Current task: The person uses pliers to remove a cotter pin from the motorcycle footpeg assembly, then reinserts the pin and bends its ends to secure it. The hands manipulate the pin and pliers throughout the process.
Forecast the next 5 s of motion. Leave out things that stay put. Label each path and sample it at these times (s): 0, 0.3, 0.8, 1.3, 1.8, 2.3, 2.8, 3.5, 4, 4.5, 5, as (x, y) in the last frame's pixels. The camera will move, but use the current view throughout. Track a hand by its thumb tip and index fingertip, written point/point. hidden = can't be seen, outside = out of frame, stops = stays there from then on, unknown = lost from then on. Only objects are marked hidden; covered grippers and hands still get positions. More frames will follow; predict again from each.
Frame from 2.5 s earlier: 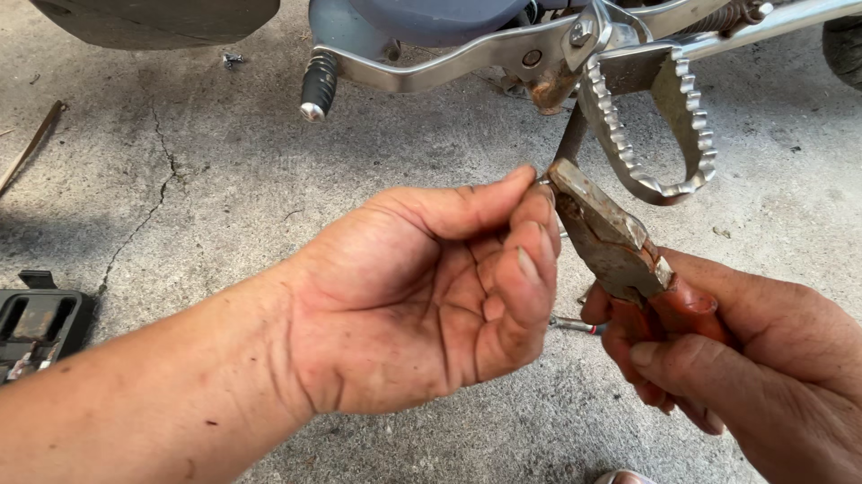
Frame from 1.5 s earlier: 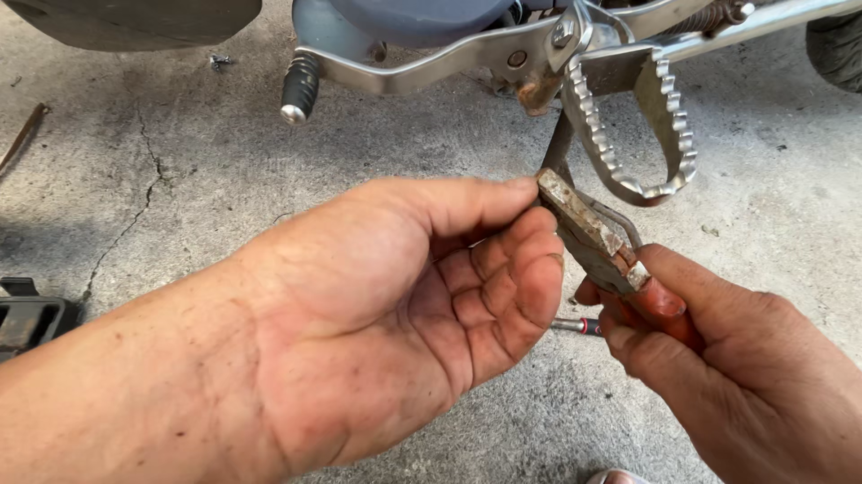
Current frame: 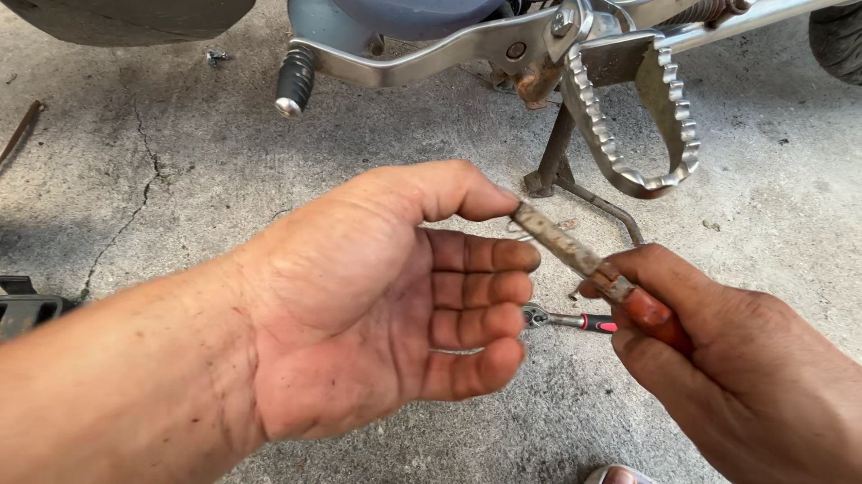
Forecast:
orange-handled pliers: (617, 288) (616, 296) (595, 331) (596, 357) (610, 329) (605, 325) (610, 323) (618, 346) (606, 384) (600, 396) (600, 389)
small wire cotter pin: (515, 226) hidden hidden hidden hidden hidden (512, 251) hidden hidden hidden hidden
left hand: (503, 205)/(510, 264) (512, 232)/(519, 268) (491, 294)/(505, 328) (491, 316)/(498, 359) (502, 287)/(517, 327) (491, 271)/(498, 294) (499, 257)/(504, 275) (507, 285)/(504, 301) (509, 340)/(511, 408) (503, 356)/(509, 398) (508, 335)/(513, 400)
right hand: (625, 335)/(627, 313) (631, 339)/(615, 309) (617, 362)/(599, 342) (624, 383)/(612, 381) (626, 366)/(609, 341) (613, 361)/(616, 340) (611, 362)/(616, 351) (630, 381)/(608, 344) (627, 399)/(601, 364) (619, 414)/(595, 385) (622, 416)/(594, 404)

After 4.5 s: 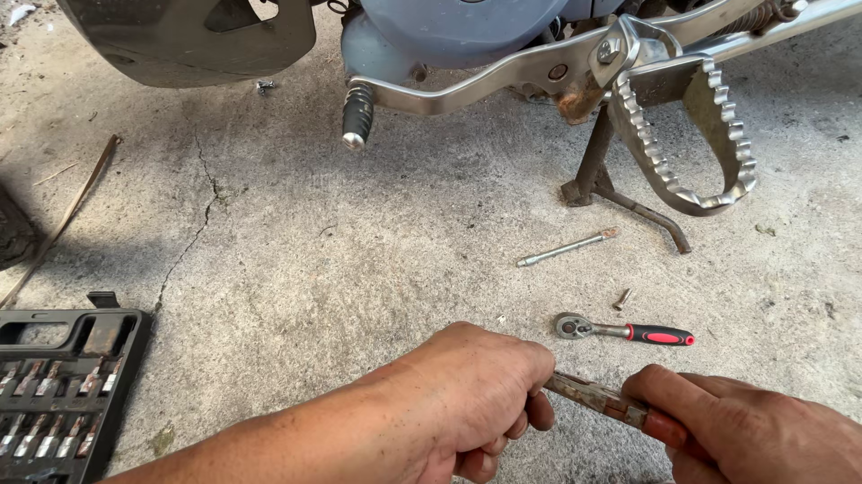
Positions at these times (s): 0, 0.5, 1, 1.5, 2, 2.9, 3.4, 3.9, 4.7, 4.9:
orange-handled pliers: (636, 415) (636, 408) (630, 380) (634, 348) (632, 328) (651, 367) (655, 366) (650, 333) (650, 374) (636, 357)
small wire cotter pin: hidden hidden hidden hidden hidden hidden (538, 288) (536, 273) (532, 249) (531, 242)
left hand: (535, 377)/(542, 419) (539, 356)/(546, 421) (526, 340)/(530, 398) (510, 291)/(533, 323) (531, 275)/(535, 298) (542, 294)/(544, 324) (547, 308)/(565, 341) (530, 284)/(540, 293) (499, 223)/(521, 228) (510, 222)/(532, 228)
right hand: (657, 434)/(630, 403) (660, 437)/(630, 423) (659, 429)/(661, 420) (644, 393)/(669, 398) (642, 372)/(655, 351) (644, 411)/(660, 390) (660, 424)/(654, 403) (654, 376)/(642, 364) (757, 458)/(612, 416) (734, 447)/(595, 399)

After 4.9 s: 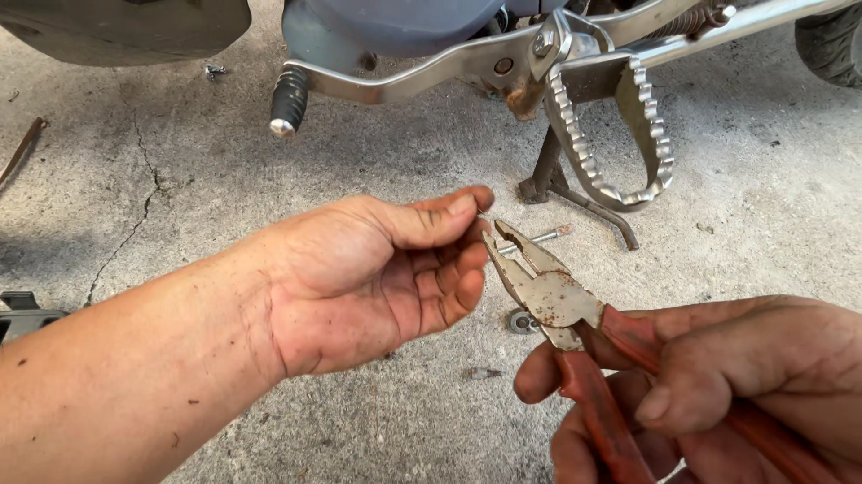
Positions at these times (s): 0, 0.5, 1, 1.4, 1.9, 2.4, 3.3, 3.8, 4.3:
orange-handled pliers: (582, 328) (582, 311) (580, 299) (583, 284) (543, 218) (534, 202) (530, 232) (535, 234) (605, 273)
small wire cotter pin: (485, 218) (492, 207) (488, 193) (488, 179) hidden hidden hidden hidden hidden
chrome gear shift lever with rubber tip: (478, 58) (478, 58) (478, 58) (478, 58) (478, 58) (474, 69) (429, 90) (403, 103) (461, 75)
left hand: (463, 197)/(487, 204) (467, 199)/(485, 210) (468, 185)/(483, 194) (471, 173)/(492, 178) (473, 63)/(490, 102) (434, 50)/(455, 78) (435, 63)/(442, 83) (424, 51)/(432, 77) (426, 44)/(469, 82)
right hand: (666, 408)/(544, 373) (652, 382)/(533, 351) (645, 366)/(542, 339) (640, 345)/(558, 330) (539, 249)/(507, 244) (535, 218)/(492, 215) (515, 213)/(486, 211) (517, 220)/(487, 214) (601, 283)/(561, 277)

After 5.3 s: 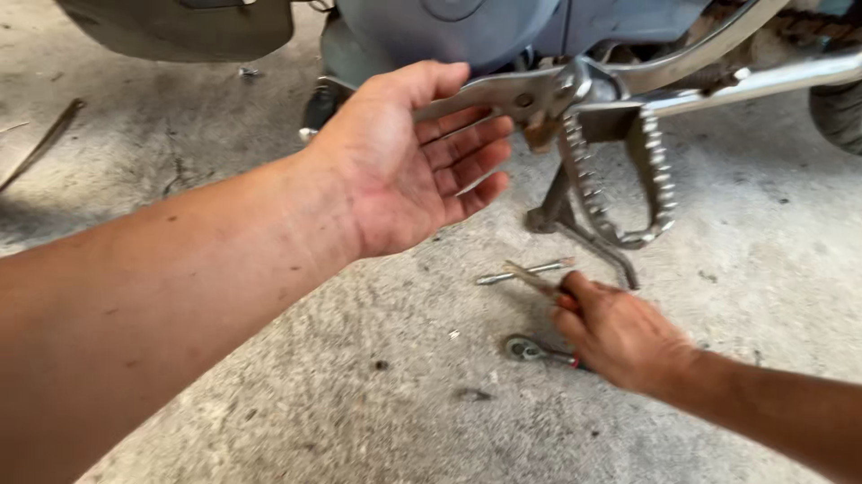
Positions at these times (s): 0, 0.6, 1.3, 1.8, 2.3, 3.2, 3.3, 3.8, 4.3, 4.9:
orange-handled pliers: (563, 296) (620, 313) (636, 315) stops
chrome gear shift lever with rubber tip: (501, 93) (503, 74) (498, 62) (506, 91) (511, 91) (507, 89) (508, 93) (511, 83) (514, 80) (516, 76)
left hand: (459, 71)/(487, 102) (429, 143)/(438, 134) (318, 69)/(339, 107) (330, 70)/(353, 102) (366, 66)/(385, 94) (492, 65)/(502, 100) (496, 66)/(505, 99) (488, 55)/(496, 83) (497, 55)/(499, 84) (499, 50)/(494, 76)
right hand: (555, 306)/(571, 308) (625, 317)/(644, 287) outside/(646, 27) (643, 41)/(616, 78) (629, 42)/(604, 70) (620, 36)/(595, 67) (625, 36)/(600, 69) (629, 24)/(600, 54) (633, 25)/(610, 60) (726, 67)/(674, 96)

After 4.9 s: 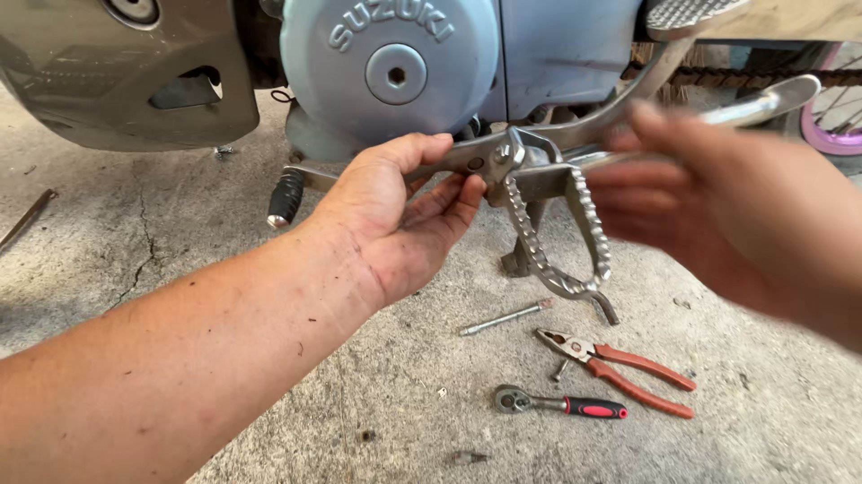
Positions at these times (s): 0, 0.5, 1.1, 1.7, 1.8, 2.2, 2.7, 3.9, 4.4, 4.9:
left hand: (445, 134)/(445, 152) (442, 132)/(444, 150) (440, 132)/(441, 156) (450, 176)/(442, 180) (450, 197)/(441, 202) (448, 291)/(437, 291) (435, 335)/(433, 323) (459, 376)/(459, 370) (480, 314)/(488, 322) (475, 331)/(468, 321)
right hand: (643, 135)/(606, 158) (659, 413)/(609, 339) (629, 403)/(609, 339) (532, 349)/(530, 323) (528, 346)/(528, 327) (528, 330)/(532, 324) (528, 325)/(535, 321) (534, 335)/(537, 332) (501, 358)/(492, 304) (543, 355)/(552, 347)

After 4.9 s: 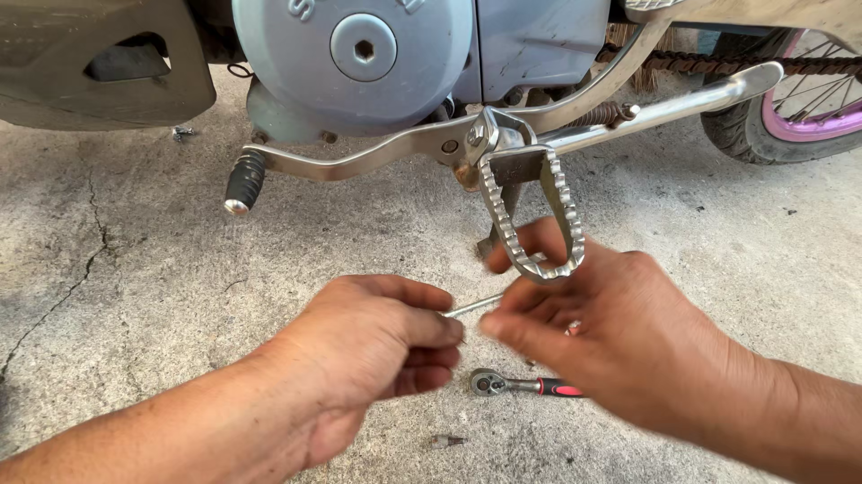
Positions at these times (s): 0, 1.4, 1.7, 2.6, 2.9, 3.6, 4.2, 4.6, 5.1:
orange-handled pliers: hidden (505, 370) (502, 362) (500, 285) (490, 265) (490, 252) (493, 255) (495, 256) (498, 260)
left hand: (451, 324)/(444, 313) (396, 260)/(402, 237) (404, 255)/(411, 230) (418, 120)/(429, 143) (401, 116)/(423, 151) (402, 126)/(422, 148) (401, 122)/(420, 153) (375, 138)/(408, 156) (369, 147)/(399, 160)
right hand: (521, 348)/(530, 338) (527, 407)/(505, 418) (521, 389)/(510, 406) (513, 305)/(492, 329) (497, 271)/(475, 304) (505, 268)/(476, 301) (506, 268)/(481, 304) (513, 271)/(486, 305) (513, 273)/(491, 308)

